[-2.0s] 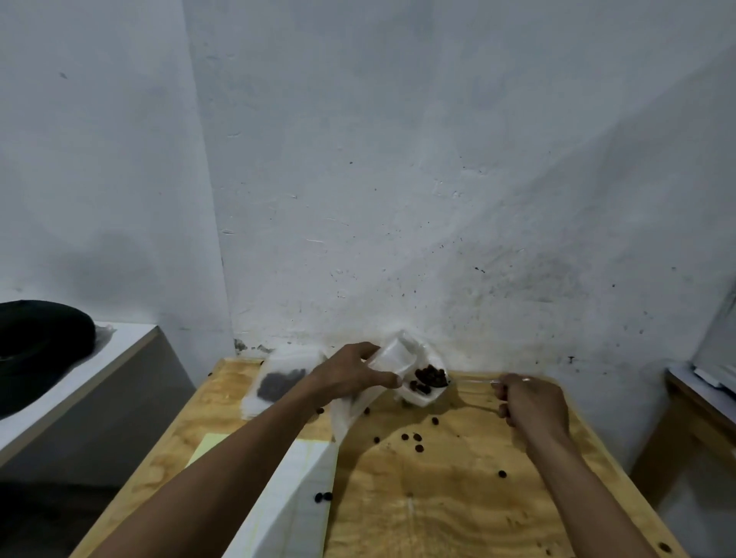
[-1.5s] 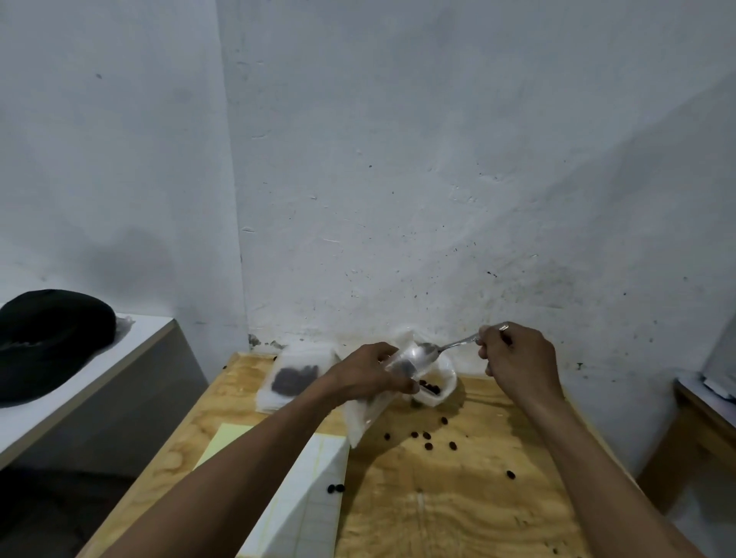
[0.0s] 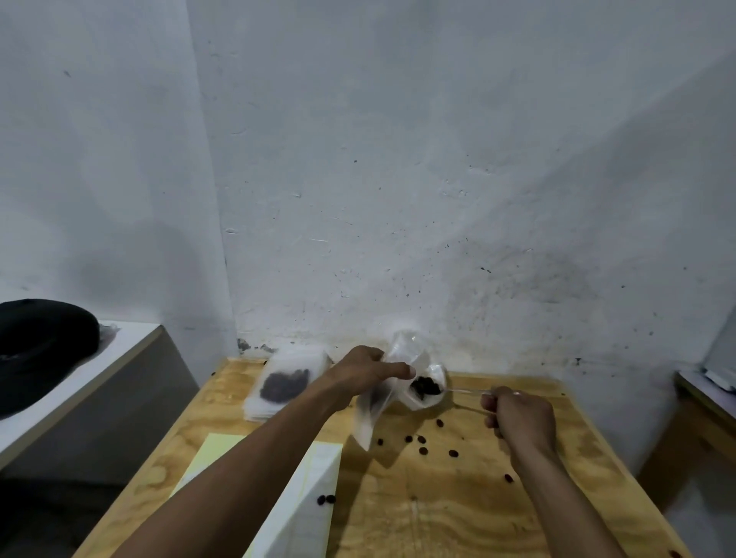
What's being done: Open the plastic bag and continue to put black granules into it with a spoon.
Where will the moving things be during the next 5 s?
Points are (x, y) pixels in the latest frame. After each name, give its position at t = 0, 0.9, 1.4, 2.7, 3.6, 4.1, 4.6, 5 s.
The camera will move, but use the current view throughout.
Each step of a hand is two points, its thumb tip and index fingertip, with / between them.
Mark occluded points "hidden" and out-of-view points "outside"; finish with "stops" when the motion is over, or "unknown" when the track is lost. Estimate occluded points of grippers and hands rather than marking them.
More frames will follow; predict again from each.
metal spoon: (460, 390) (449, 377) (457, 399) (457, 357) (464, 401) (448, 405) (470, 380) (445, 332)
zip pouch of black granules: (377, 398) (390, 384) (398, 379) (366, 404) (404, 378) (390, 374) (366, 385) (368, 391)
crumpled clear plastic bag: (423, 383) (423, 383) (435, 386) (427, 401) (435, 393) (415, 385) (408, 390) (408, 390)
left hand: (416, 373)/(401, 371) (425, 354)/(405, 352) (423, 362)/(417, 365) (403, 390)/(391, 371) (438, 363)/(418, 364) (419, 352)/(406, 358) (396, 360)/(382, 361) (399, 374)/(393, 366)
right hand: (498, 396)/(481, 406) (487, 361)/(491, 393) (495, 387)/(480, 414) (499, 344)/(484, 361) (502, 385)/(493, 412) (488, 410)/(468, 415) (513, 381)/(495, 395) (470, 314)/(460, 336)

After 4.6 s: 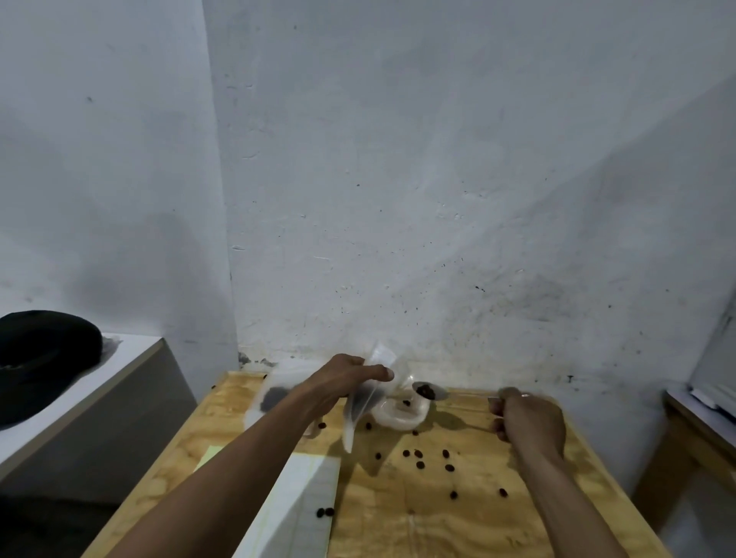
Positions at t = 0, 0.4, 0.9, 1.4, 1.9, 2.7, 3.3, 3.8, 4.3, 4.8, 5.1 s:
metal spoon: (466, 394) (442, 347) (440, 390) (444, 408) (465, 369) (498, 388) (484, 451) stops
zip pouch of black granules: (366, 398) (367, 404) (370, 402) (375, 388) (356, 400) (404, 391) (432, 399) (443, 402) (408, 407) (409, 417) (391, 406)
crumpled clear plastic bag: (403, 406) (403, 406) (403, 406) (411, 393) (371, 385) stops
left hand: (394, 374)/(380, 375) (398, 388)/(391, 380) (397, 379)/(382, 381) (405, 375)/(380, 389) (387, 387)/(372, 370) (426, 366)/(408, 358) (461, 373)/(436, 361) (459, 350)/(427, 347) (411, 341)/(410, 356) (416, 350)/(415, 370) (389, 341)/(385, 365)
right hand: (507, 396)/(490, 409) (466, 330)/(456, 351) (461, 375)/(457, 400) (478, 420)/(462, 426) (501, 368)/(486, 380) (508, 398)/(499, 385) (507, 502)/(493, 468) (446, 408)/(447, 411) (439, 364)/(453, 345) (423, 356)/(426, 372) (422, 360)/(424, 374)

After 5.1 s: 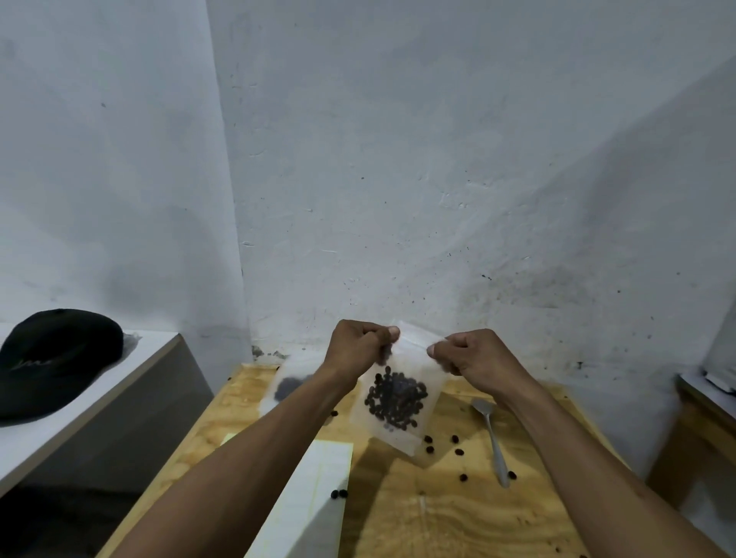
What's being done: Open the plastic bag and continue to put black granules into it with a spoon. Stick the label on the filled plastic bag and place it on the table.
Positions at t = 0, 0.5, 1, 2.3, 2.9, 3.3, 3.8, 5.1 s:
zip pouch of black granules: (399, 391) (370, 375) (231, 375) (214, 383) (292, 375) (326, 350) (344, 366) (556, 398)
small white label: hidden hidden hidden (229, 400) (301, 342) (330, 324) (347, 332) (550, 370)
left hand: (396, 329)/(393, 352) (355, 317)/(362, 328) (218, 325)/(227, 332) (204, 334)/(215, 345) (285, 321)/(293, 331) (328, 324)/(324, 316) (342, 335)/(336, 328) (535, 407)/(510, 361)
right hand: (429, 346)/(431, 360) (407, 317)/(408, 333) (286, 421)/(276, 420) (249, 395)/(246, 399) (307, 338)/(316, 341) (338, 317)/(381, 303) (356, 333)/(355, 328) (562, 410)/(575, 384)

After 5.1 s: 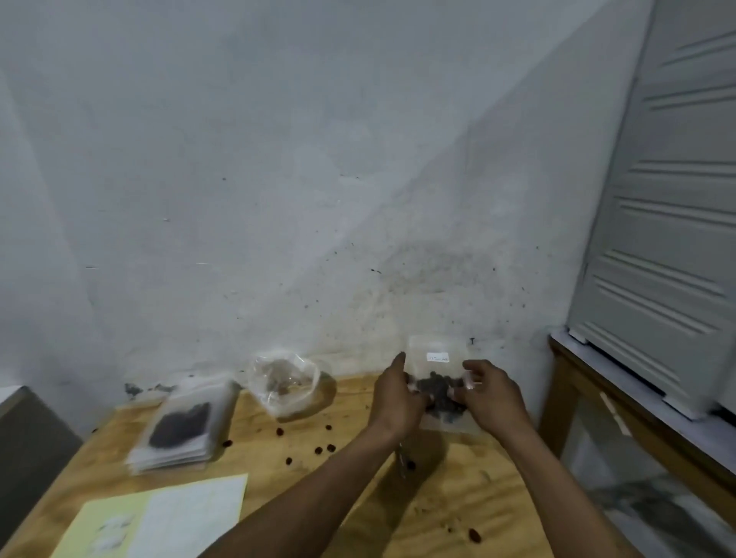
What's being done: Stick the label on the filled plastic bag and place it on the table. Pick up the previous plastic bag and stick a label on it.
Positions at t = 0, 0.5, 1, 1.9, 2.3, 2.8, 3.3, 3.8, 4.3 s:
zip pouch of black granules: (438, 385) (440, 397) stops
zip pouch of black granules: (184, 422) (184, 422) (184, 422) (191, 420) (186, 403) (143, 414) (79, 447) (46, 470) (58, 446)
small white label: (437, 357) (436, 377) stops
left hand: (428, 395)/(404, 353) (435, 413)/(434, 392) (435, 400)/(432, 378) (189, 412)/(169, 433) (174, 397)/(144, 380) (99, 373)/(109, 378) (32, 391)/(47, 393) outside/(16, 413) (9, 393)/(33, 392)
right hand: (451, 392)/(462, 364) (454, 402)/(449, 394) (448, 402)/(450, 379) (208, 419)/(221, 428) (208, 399)/(207, 411) (178, 401)/(181, 401) (150, 496)/(156, 497) (130, 506)/(135, 521) (134, 457)/(133, 475)

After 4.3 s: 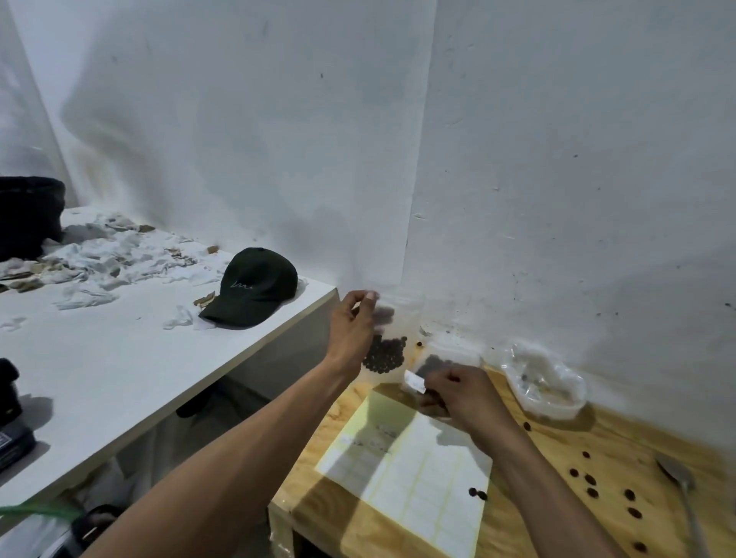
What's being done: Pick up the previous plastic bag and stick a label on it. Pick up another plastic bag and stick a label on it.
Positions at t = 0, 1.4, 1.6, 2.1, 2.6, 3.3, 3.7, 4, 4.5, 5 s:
zip pouch of black granules: (388, 344) (499, 375) (508, 374) (511, 379) (521, 376) (654, 404) outside outside outside outside
small white label: (415, 381) (496, 335) (498, 336) (505, 340) (521, 341) (639, 365) outside outside outside outside
left hand: (372, 293)/(378, 298) (490, 315)/(493, 319) (495, 334)/(493, 324) (501, 340)/(498, 329) (510, 337)/(509, 327) (625, 421)/(618, 412) outside outside outside/(722, 468) (569, 339)/(565, 338)
right hand: (429, 380)/(428, 394) (504, 328)/(511, 332) (509, 327)/(553, 308) (519, 333)/(519, 339) (548, 340)/(535, 337) (657, 416)/(681, 405) outside outside outside (627, 384)/(628, 373)

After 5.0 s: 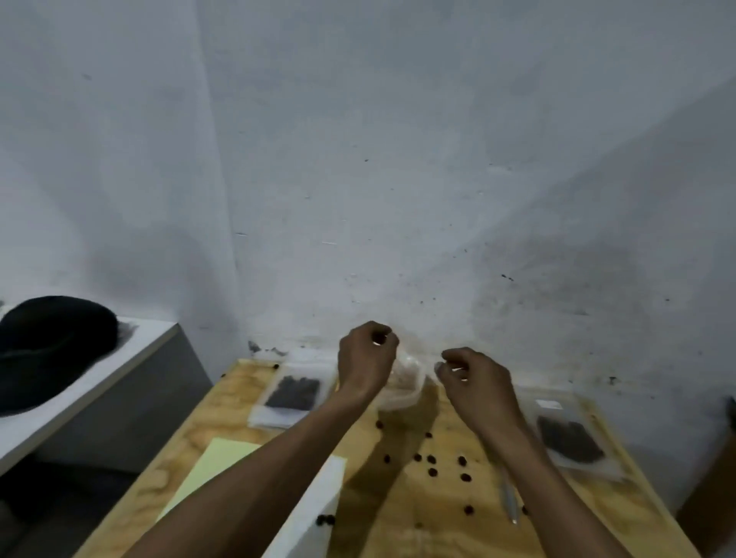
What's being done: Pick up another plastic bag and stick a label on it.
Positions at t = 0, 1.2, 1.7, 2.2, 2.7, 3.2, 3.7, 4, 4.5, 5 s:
zip pouch of black granules: (294, 391) (224, 364) (214, 387) (232, 400) (297, 402) (308, 395) (315, 403) (332, 400) (495, 401) (557, 426)
small white label: hidden hidden hidden (242, 398) (290, 364) (300, 358) (309, 364) (327, 360) (497, 367) (553, 402)
left hand: (391, 334)/(391, 333) (211, 354)/(210, 361) (195, 368)/(202, 367) (211, 364)/(223, 370) (280, 355)/(293, 362) (290, 355)/(301, 360) (297, 358)/(302, 374) (312, 354)/(311, 381) (480, 413)/(469, 394) (555, 430)/(541, 429)
right hand: (438, 365)/(441, 353) (245, 433)/(255, 417) (247, 473)/(248, 484) (255, 397)/(260, 397) (297, 359)/(298, 361) (304, 353)/(345, 337) (317, 358)/(312, 372) (338, 356)/(337, 376) (503, 402)/(527, 382) (578, 420)/(582, 437)

